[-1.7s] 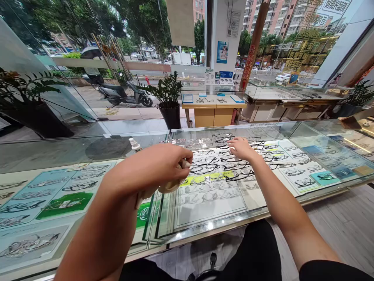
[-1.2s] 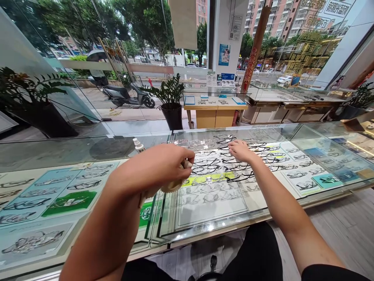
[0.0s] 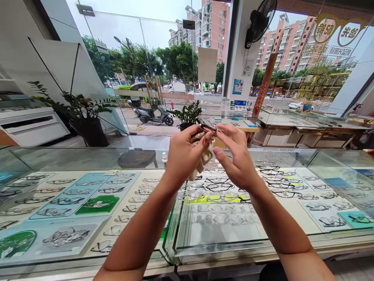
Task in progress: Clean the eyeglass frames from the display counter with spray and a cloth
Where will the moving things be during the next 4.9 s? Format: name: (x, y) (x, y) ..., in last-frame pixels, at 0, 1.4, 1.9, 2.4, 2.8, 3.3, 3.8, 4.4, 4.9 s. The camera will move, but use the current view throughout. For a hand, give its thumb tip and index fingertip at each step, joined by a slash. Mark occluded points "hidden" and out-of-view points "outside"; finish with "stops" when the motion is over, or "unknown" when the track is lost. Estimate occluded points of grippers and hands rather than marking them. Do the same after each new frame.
black half-rim eyeglasses: (209, 129) (226, 139) (230, 132) (227, 138) (226, 138) (244, 125) (247, 126) (230, 155) (227, 156)
beige cleaning cloth: (201, 158) (198, 146) (208, 152) (209, 154) (209, 153) (208, 145) (180, 178) (155, 188) (154, 191)
left hand: (215, 135)/(211, 137) (189, 116)/(189, 115) (219, 145)/(221, 137) (221, 145)/(224, 138) (219, 145)/(220, 139) (214, 141)/(209, 142) (194, 140)/(196, 138) (171, 169)/(159, 168) (169, 160)/(167, 160)
right hand: (214, 150)/(208, 134) (229, 137)/(228, 142) (233, 131)/(232, 134) (229, 135)/(225, 138) (228, 135)/(227, 137) (246, 124)/(244, 125) (253, 125)/(249, 127) (229, 155)/(231, 156) (226, 156)/(228, 158)

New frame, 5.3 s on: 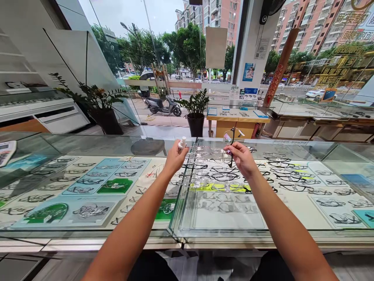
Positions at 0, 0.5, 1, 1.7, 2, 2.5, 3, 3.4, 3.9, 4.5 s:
black half-rim eyeglasses: (230, 147) (230, 148) (221, 153) (218, 156) (222, 152) (222, 152) (221, 153) (220, 155) (220, 154) (229, 135)
beige cleaning cloth: (153, 173) (153, 173) (153, 173) (153, 173) (153, 173) (153, 173) (153, 173) (153, 173) (151, 180) (188, 143)
small white spray bottle: (182, 145) (201, 146) (192, 152) (202, 154) (210, 162) (210, 161) (167, 145) (171, 149) stops
left hand: (188, 148)/(185, 148) (198, 133)/(204, 150) (184, 137)/(195, 159) (207, 149)/(204, 159) (218, 161)/(209, 166) (218, 160)/(209, 166) (173, 148)/(171, 147) (177, 154)/(171, 149) (167, 153)/(162, 151) (197, 122)/(186, 121)
right hand: (229, 147)/(230, 150) (228, 148)/(229, 151) (220, 153)/(221, 156) (215, 157)/(217, 160) (221, 151)/(221, 156) (220, 152)/(220, 155) (220, 152)/(220, 156) (219, 153)/(219, 157) (219, 153)/(220, 156) (232, 132)/(230, 136)

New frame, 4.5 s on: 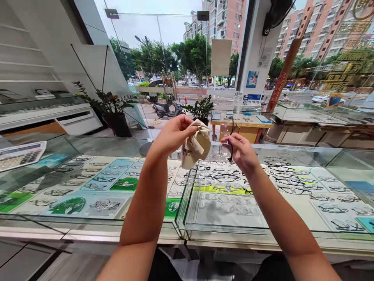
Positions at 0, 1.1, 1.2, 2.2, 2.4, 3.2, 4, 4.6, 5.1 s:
black half-rim eyeglasses: (228, 139) (236, 119) (237, 119) (237, 117) (237, 119) (237, 119) (232, 126) (227, 130) (227, 131)
beige cleaning cloth: (196, 144) (222, 146) (224, 147) (232, 150) (225, 148) (227, 147) (217, 139) (217, 142) (215, 143)
left hand: (202, 128)/(193, 127) (230, 125)/(219, 124) (232, 127)/(220, 124) (232, 123)/(235, 127) (239, 135)/(238, 133) (239, 139)/(236, 132) (214, 115)/(215, 127) (226, 135)/(220, 127) (223, 128)/(219, 128)
right hand: (230, 136)/(229, 140) (236, 120)/(236, 123) (237, 119)/(237, 122) (235, 119)/(234, 123) (239, 117)/(238, 123) (237, 117)/(237, 122) (232, 126)/(232, 132) (225, 132)/(228, 138) (227, 132)/(230, 138)

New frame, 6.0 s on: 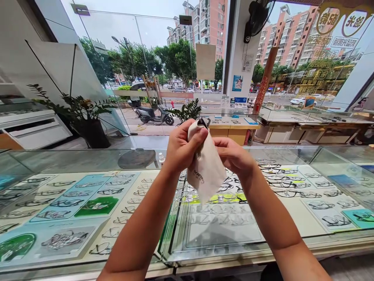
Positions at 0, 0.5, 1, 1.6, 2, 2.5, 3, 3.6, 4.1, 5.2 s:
black half-rim eyeglasses: (209, 134) (215, 143) (224, 135) (224, 138) (223, 140) (217, 133) (206, 116) (211, 115) (214, 115) (210, 114)
beige cleaning cloth: (205, 162) (209, 158) (186, 144) (191, 140) (191, 142) (184, 138) (172, 131) (175, 133) (176, 133) (181, 135)
left hand: (210, 130)/(201, 139) (213, 129)/(202, 138) (183, 111)/(184, 123) (216, 148)/(206, 112) (216, 150)/(212, 121) (210, 138)/(198, 115) (199, 125)/(180, 104) (204, 126)/(185, 107) (202, 125)/(185, 107) (206, 127)/(187, 109)
right hand: (211, 151)/(212, 155) (213, 147)/(216, 153) (223, 133)/(224, 141) (225, 135)/(227, 145) (223, 136)/(225, 148) (243, 124)/(245, 129) (249, 124)/(249, 123) (232, 127)/(240, 113) (235, 127)/(241, 111) (232, 130)/(241, 111)

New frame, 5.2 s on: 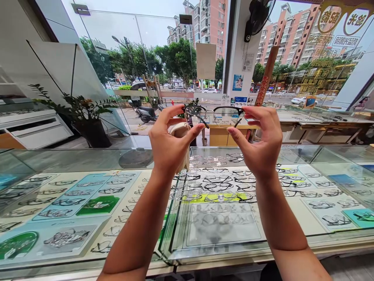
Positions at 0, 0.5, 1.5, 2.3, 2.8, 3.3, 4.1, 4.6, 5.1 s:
black half-rim eyeglasses: (210, 113) (210, 112) (206, 112) (213, 117) (212, 116) (216, 117) (213, 119) (211, 121) (217, 121)
beige cleaning cloth: (181, 134) (178, 133) (183, 140) (180, 135) (178, 135) (182, 136) (195, 150) (198, 154) (187, 164)
left hand: (205, 126)/(186, 108) (205, 127)/(179, 106) (201, 123)/(183, 107) (206, 133)/(180, 108) (205, 130)/(181, 106) (208, 134)/(182, 108) (207, 128)/(181, 114) (201, 126)/(186, 111) unknown
right hand: (232, 129)/(240, 110) (231, 127)/(238, 105) (235, 125)/(237, 108) (245, 115)/(244, 116) (243, 115)/(242, 117) (247, 116)/(244, 116) (242, 118)/(241, 120) (245, 117)/(242, 121) (221, 132)/(220, 127)

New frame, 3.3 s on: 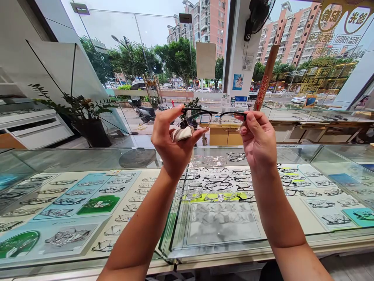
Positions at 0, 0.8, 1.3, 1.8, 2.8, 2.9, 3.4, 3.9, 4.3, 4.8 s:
black half-rim eyeglasses: (216, 116) (212, 118) (211, 120) (217, 120) (228, 126) (228, 130) (238, 159) (238, 164) stops
beige cleaning cloth: (182, 135) (194, 149) (198, 154) (187, 163) (166, 183) (165, 187) (161, 191) (162, 191) (161, 192) (160, 194)
left hand: (208, 134)/(181, 108) (207, 128)/(180, 114) (200, 125)/(186, 111) unknown
right hand: (246, 115)/(244, 115) (242, 117)/(241, 119) (245, 117)/(241, 121) (221, 131)/(219, 127) (228, 136)/(230, 135) (230, 140)/(231, 139) (245, 162)/(243, 163) (246, 166)/(242, 168) (242, 160)/(241, 162) (242, 157)/(239, 160)

